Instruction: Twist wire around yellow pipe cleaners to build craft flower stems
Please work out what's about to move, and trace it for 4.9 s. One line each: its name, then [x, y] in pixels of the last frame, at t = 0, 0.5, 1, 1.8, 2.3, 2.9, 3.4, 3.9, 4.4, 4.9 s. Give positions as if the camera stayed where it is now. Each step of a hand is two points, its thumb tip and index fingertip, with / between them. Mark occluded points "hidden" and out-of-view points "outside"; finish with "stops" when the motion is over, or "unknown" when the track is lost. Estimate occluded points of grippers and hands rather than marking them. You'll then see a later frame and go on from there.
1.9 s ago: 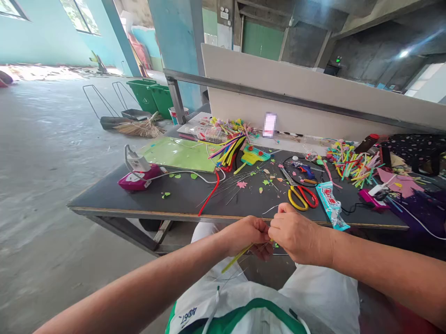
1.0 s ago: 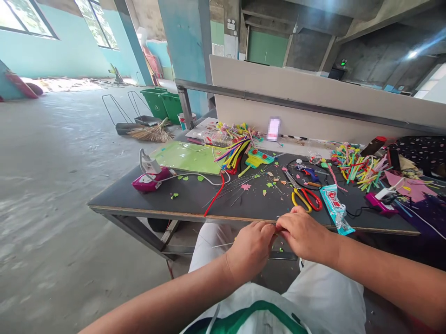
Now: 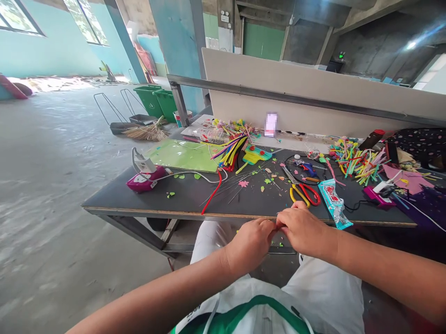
yellow pipe cleaner with thin wires: [259, 256] [260, 263] [275, 226] [261, 259] [234, 236] [269, 234] [273, 259] [282, 269] [267, 285] [278, 241]
left hand: [275, 231]/[277, 237] [276, 238]/[274, 247] [269, 236]/[275, 236] [281, 241]/[275, 240] [274, 237]/[277, 245] [275, 240]/[275, 234] [273, 233]/[273, 240] [280, 234]/[278, 244] [274, 245]/[276, 246] [270, 243]/[275, 248]
right hand: [284, 227]/[282, 231] [285, 235]/[281, 242] [283, 223]/[281, 228] [290, 231]/[285, 234] [289, 232]/[284, 235] [289, 232]/[284, 237] [286, 230]/[282, 233] [288, 232]/[285, 236] [287, 234]/[285, 237] [287, 235]/[285, 240]

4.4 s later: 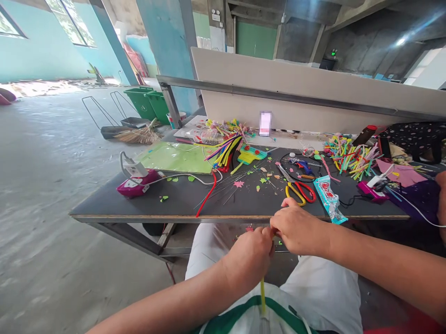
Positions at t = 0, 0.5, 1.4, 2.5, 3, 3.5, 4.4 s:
yellow pipe cleaner with thin wires: [263, 286] [273, 241] [255, 235] [276, 210] [275, 208] [272, 216] [268, 192]
left hand: [269, 245]/[272, 246] [266, 243]/[271, 248] [277, 219]/[276, 207] [271, 186]/[270, 179] [282, 197]/[277, 200] [284, 210]/[281, 207] [260, 173]/[261, 165]
right hand: [282, 233]/[280, 236] [282, 234]/[280, 239] [279, 205]/[277, 210] [292, 165]/[287, 173] [282, 166]/[277, 173] [274, 173]/[273, 180] [292, 167]/[285, 169]

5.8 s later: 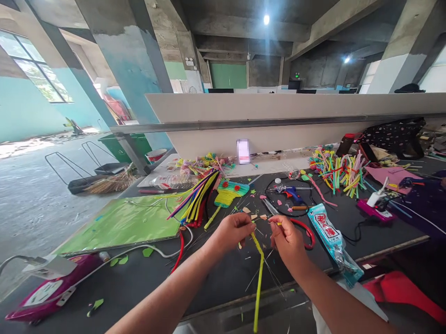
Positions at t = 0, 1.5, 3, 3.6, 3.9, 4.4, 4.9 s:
yellow pipe cleaner with thin wires: [261, 267] [251, 271] [254, 271] [254, 270] [261, 262] [258, 271] [254, 269]
left hand: [258, 225]/[250, 233] [255, 216]/[256, 221] [255, 217]/[257, 221] [256, 215]/[258, 218] [238, 217]/[248, 218] [244, 245]/[249, 240] [248, 259]/[253, 254]
right hand: [272, 224]/[269, 222] [264, 232]/[263, 232] [262, 237]/[265, 233] [250, 248]/[252, 254] [262, 238]/[261, 244] [259, 244]/[259, 248] [259, 245]/[259, 249]

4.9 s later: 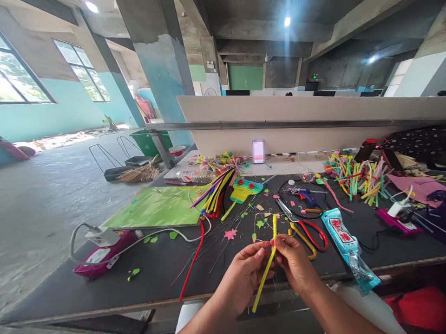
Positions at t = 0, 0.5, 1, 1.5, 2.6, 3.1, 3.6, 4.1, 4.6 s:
yellow pipe cleaner with thin wires: [270, 260] [269, 262] [266, 264] [261, 260] [261, 236] [263, 248] [255, 263] [239, 293] [233, 331]
left hand: [265, 250]/[269, 246] [268, 252]/[264, 247] [270, 256]/[266, 255] [270, 253]/[270, 254] [255, 221]/[264, 216] [259, 229]/[266, 210] [257, 239]/[263, 235] [250, 255]/[246, 258] [238, 275]/[237, 277]
right hand: [274, 239]/[274, 243] [273, 240]/[271, 244] [273, 243]/[273, 243] [272, 244]/[270, 242] [280, 221]/[278, 213] [276, 227]/[274, 222] [271, 236]/[268, 233] [270, 257]/[269, 258] [260, 278]/[260, 279]

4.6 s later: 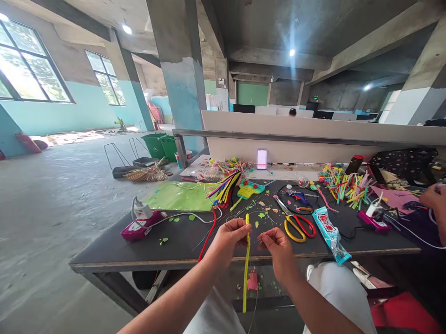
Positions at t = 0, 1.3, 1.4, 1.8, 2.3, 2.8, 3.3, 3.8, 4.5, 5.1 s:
yellow pipe cleaner with thin wires: [247, 260] [250, 258] [251, 257] [260, 247] [260, 250] [263, 240] [269, 233] [271, 234] [266, 236] [266, 247]
left hand: [251, 225]/[250, 231] [254, 241]/[255, 234] [254, 240]/[256, 232] [258, 234]/[261, 223] [263, 235]/[262, 245] [260, 236]/[261, 244] [266, 250]/[269, 243] [268, 240]/[268, 236] [267, 241]/[262, 253] [259, 228]/[259, 222]
right hand: [264, 234]/[263, 237] [254, 240]/[254, 240] [254, 238]/[254, 241] [265, 230]/[266, 233] [265, 235]/[265, 236] [266, 234]/[264, 235] [271, 232]/[269, 233] [274, 231]/[274, 230] [270, 234]/[269, 233] [272, 232]/[271, 234]

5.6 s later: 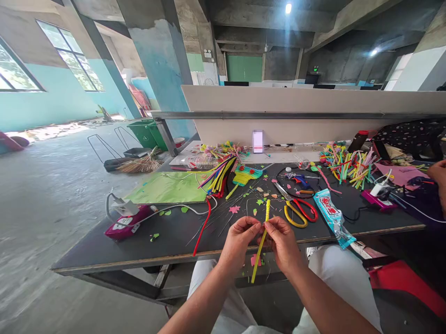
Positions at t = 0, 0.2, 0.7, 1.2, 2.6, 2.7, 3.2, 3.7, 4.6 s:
yellow pipe cleaner with thin wires: [262, 241] [262, 240] [263, 229] [261, 203] [262, 204] [263, 204] [260, 206] [262, 208] [265, 207]
left hand: [261, 225]/[259, 227] [262, 225]/[259, 227] [262, 209]/[265, 207] [266, 187]/[266, 190] [263, 199]/[265, 204] [263, 199]/[266, 203] [268, 199]/[270, 203] [268, 202]/[271, 206] [264, 207]/[263, 209]
right hand: [267, 222]/[267, 227] [264, 225]/[266, 227] [264, 213]/[265, 217] [270, 192]/[271, 196] [270, 196]/[270, 200] [270, 195]/[271, 199] [283, 190]/[283, 187] [276, 201]/[274, 204] [276, 203]/[273, 206]

